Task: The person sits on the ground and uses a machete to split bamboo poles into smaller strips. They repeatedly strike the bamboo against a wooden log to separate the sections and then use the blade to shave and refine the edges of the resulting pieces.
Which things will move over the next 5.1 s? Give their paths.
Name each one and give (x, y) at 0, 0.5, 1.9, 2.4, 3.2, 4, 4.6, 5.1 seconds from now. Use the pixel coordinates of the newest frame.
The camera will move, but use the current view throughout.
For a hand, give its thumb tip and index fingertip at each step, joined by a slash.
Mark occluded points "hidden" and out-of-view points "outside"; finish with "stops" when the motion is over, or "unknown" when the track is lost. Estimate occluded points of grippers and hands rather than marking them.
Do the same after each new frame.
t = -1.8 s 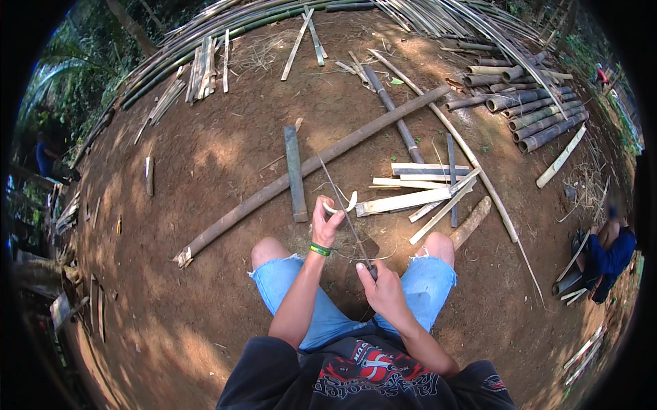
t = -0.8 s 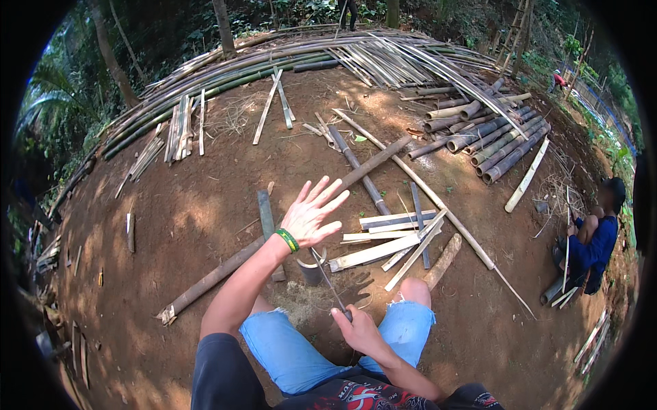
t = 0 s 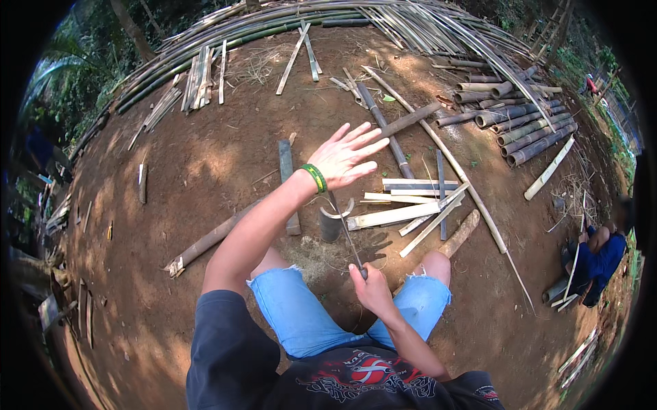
machete: (347, 232) (342, 215) (355, 261) (348, 227) (329, 239) (330, 234) (335, 246) (336, 238)
curved dark bamboo section: (333, 220) (333, 217) (290, 209) (319, 224) (319, 228) stops
left hand: (374, 169)/(384, 141) (326, 215)/(329, 203) (268, 194)/(267, 186) (318, 228)/(313, 219) (317, 233)/(312, 222) (316, 233)/(315, 222) (323, 182)/(322, 142) (399, 158)/(419, 93)
right hand: (352, 268)/(360, 278) (351, 267)/(363, 275) (357, 284)/(365, 292) (357, 284)/(370, 294) (348, 290)/(365, 293) stops

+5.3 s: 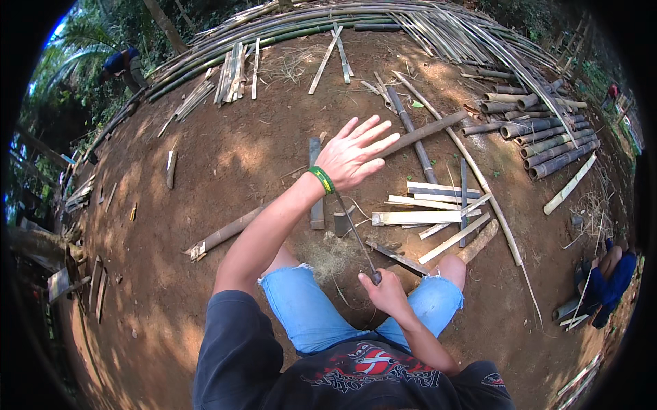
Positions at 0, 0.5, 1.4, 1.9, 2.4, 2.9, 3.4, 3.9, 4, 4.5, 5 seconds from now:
machete: (355, 231) (346, 218) (362, 225) (398, 211) (487, 220) (413, 205) (370, 226) (371, 231) (374, 232) (376, 239) (382, 238)
curved dark bamboo section: (343, 221) (339, 215) (332, 219) (358, 174) (375, 192) stops
dark split bamboo piece: (396, 258) (396, 258) (396, 258) (396, 258) (394, 260) (370, 213) (357, 233) (363, 232) (367, 231) (360, 231) (365, 235)
left hand: (384, 163)/(397, 135) (324, 208)/(324, 199) (328, 207)/(327, 200) (371, 184)/(361, 161) (421, 273)/(423, 268) (370, 228)/(362, 219) (358, 239)/(356, 227) (359, 236)/(355, 222) (362, 227)/(360, 219) (365, 230)/(364, 232) (366, 233)/(365, 235)
right hand: (360, 274)/(374, 284) (355, 266)/(368, 276) (361, 247)/(373, 255) (395, 246)/(402, 258) (461, 249)/(463, 260) (407, 262)/(410, 275) (380, 282)/(393, 294) (382, 286)/(396, 296) (384, 289)/(397, 298) (389, 292)/(404, 299) (395, 294)/(405, 306)

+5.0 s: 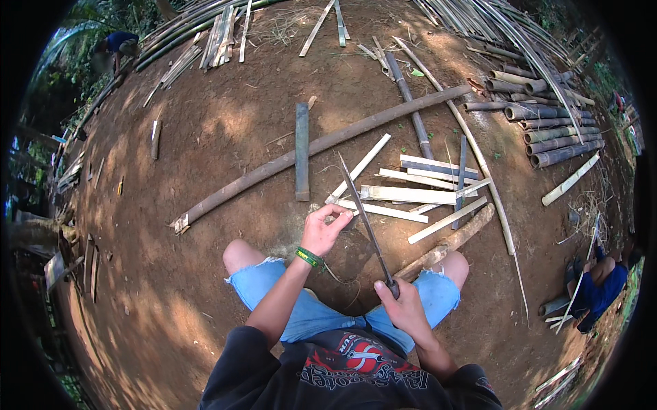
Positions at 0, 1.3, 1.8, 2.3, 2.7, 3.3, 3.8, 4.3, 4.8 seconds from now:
machete: (366, 221) (358, 234) (362, 237) (357, 226) (368, 226) (369, 235) (429, 203) (418, 205) (401, 116)
dark split bamboo piece: (347, 218) (348, 219) (348, 219) (348, 219) (347, 218) (336, 211) (400, 174) stops
green bamboo slat: (302, 152) (302, 152) (302, 152) (302, 152) (302, 152) (302, 152) (302, 152) (301, 147) (348, 170)
left hand: (349, 214)/(348, 215) (358, 165)/(351, 110) (438, 161)/(455, 96) (340, 218)/(340, 207) (343, 219)/(343, 209) (319, 195)/(318, 187) (316, 168)/(306, 160) (313, 180)/(302, 174) (343, 226)/(338, 216)
right hand: (377, 285)/(387, 297) (364, 287)/(375, 297) (364, 282)/(377, 295) (363, 280)/(378, 289) (373, 278)/(386, 291) (374, 253)/(385, 261) (420, 234)/(423, 244) (404, 254)/(408, 265) (364, 166)/(364, 167)

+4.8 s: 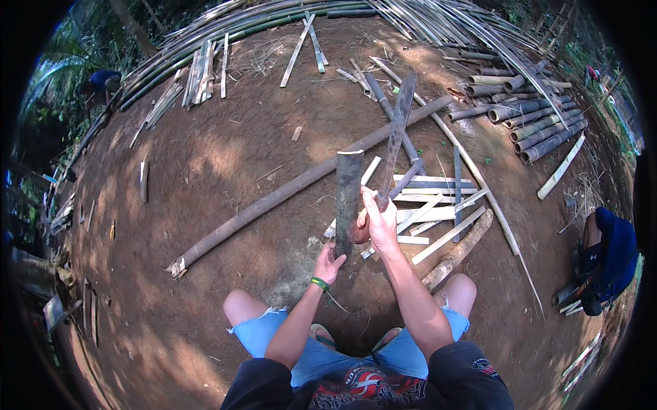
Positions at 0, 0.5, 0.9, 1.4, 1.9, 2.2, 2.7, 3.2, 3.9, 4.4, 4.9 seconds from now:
machete: (396, 138) (380, 169) (381, 222) (369, 241) (368, 242) (365, 243) (367, 245) (369, 244) (379, 269) (370, 263) (360, 239)
green bamboo slat: (347, 200) (366, 240) (372, 245) (363, 254) (357, 249) (357, 246) (356, 243) (353, 243) (376, 246) (376, 246) (394, 242)
left hand: (346, 257)/(340, 247) (345, 235)/(342, 222) (355, 243)/(353, 232) (356, 249)/(356, 237) (356, 248)/(356, 236) (356, 248)/(355, 236) (361, 242)/(359, 239) (360, 240)/(359, 239) (439, 190)/(442, 100) (396, 197)/(405, 170) (349, 228)/(350, 219)
right hand: (364, 195)/(363, 196) (361, 232)/(362, 229) (384, 293)/(392, 300) (377, 307)/(391, 315) (377, 309)/(390, 316) (377, 307)/(391, 314) (384, 306)/(399, 309) (383, 307)/(397, 310) (381, 309)/(393, 316) (375, 304)/(388, 310) (367, 287)/(377, 292)

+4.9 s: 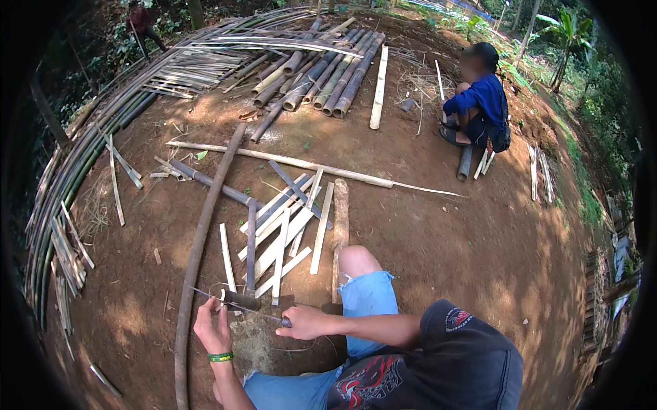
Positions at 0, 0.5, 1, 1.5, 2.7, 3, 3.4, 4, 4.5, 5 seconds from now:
machete: (241, 306) (239, 283) (288, 283) (295, 284) (312, 173) (250, 122) (155, 215) (233, 312) (237, 321) (235, 323)
green bamboo slat: (239, 300) (223, 310) (216, 316) (197, 321) (226, 309) stops
wide pale bamboo piece: (279, 244) (279, 244) (279, 244) (279, 244) (270, 236) (225, 214) (193, 302) (234, 326) stops
left hand: (223, 309)/(216, 303) (222, 293)/(216, 291) (200, 313)/(196, 313) (151, 338)/(147, 337) (237, 366)/(229, 370) (207, 315)/(190, 311) (190, 294)/(182, 296) (237, 322)/(229, 320) (242, 323)/(233, 320) (242, 321)/(233, 319)
right hand: (278, 332)/(292, 326) (275, 304)/(290, 300) (302, 294)/(310, 290) (308, 296)/(317, 293) (288, 205)/(294, 203) (229, 194)/(240, 191) (201, 282)/(207, 273) (286, 342)/(302, 343) (286, 346)/(303, 344) (284, 348)/(300, 342)

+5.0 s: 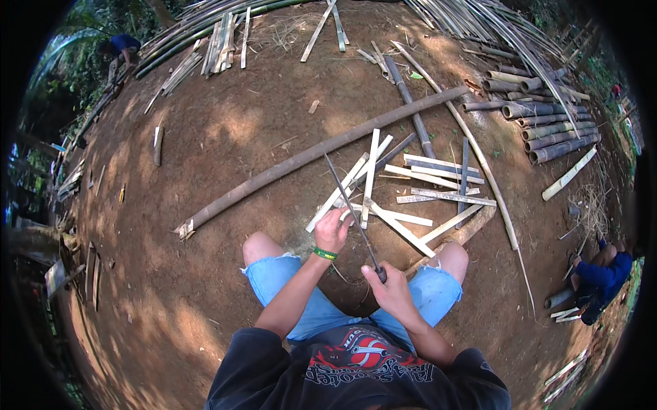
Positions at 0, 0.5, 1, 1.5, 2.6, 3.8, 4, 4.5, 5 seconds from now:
machete: (353, 213) (352, 212) (372, 233) (363, 222) (381, 234) (465, 208) (451, 201) (353, 219) (362, 259)
green bamboo slat: (337, 193) (337, 193) (337, 193) (337, 193) (337, 193) (334, 193) (330, 190) (310, 211) (320, 214)
wide pale bamboo piece: (346, 213) (357, 209) (357, 209) (357, 209) (321, 208) (407, 194) stops
left hand: (350, 217)/(348, 208) (319, 192)/(315, 169) (420, 153)/(432, 107) (360, 197)/(351, 182) (290, 202)/(291, 197) (313, 234)/(300, 229) (304, 226)/(297, 227) (281, 213)/(277, 223) (300, 209)/(299, 210)
right hand: (365, 269)/(376, 278) (368, 266)/(381, 279) (382, 265)/(390, 278) (373, 257)/(382, 267) (373, 252)/(378, 264) (445, 232)/(444, 242) (433, 231)/(434, 240) (354, 262)/(362, 273) (357, 272)/(364, 280)

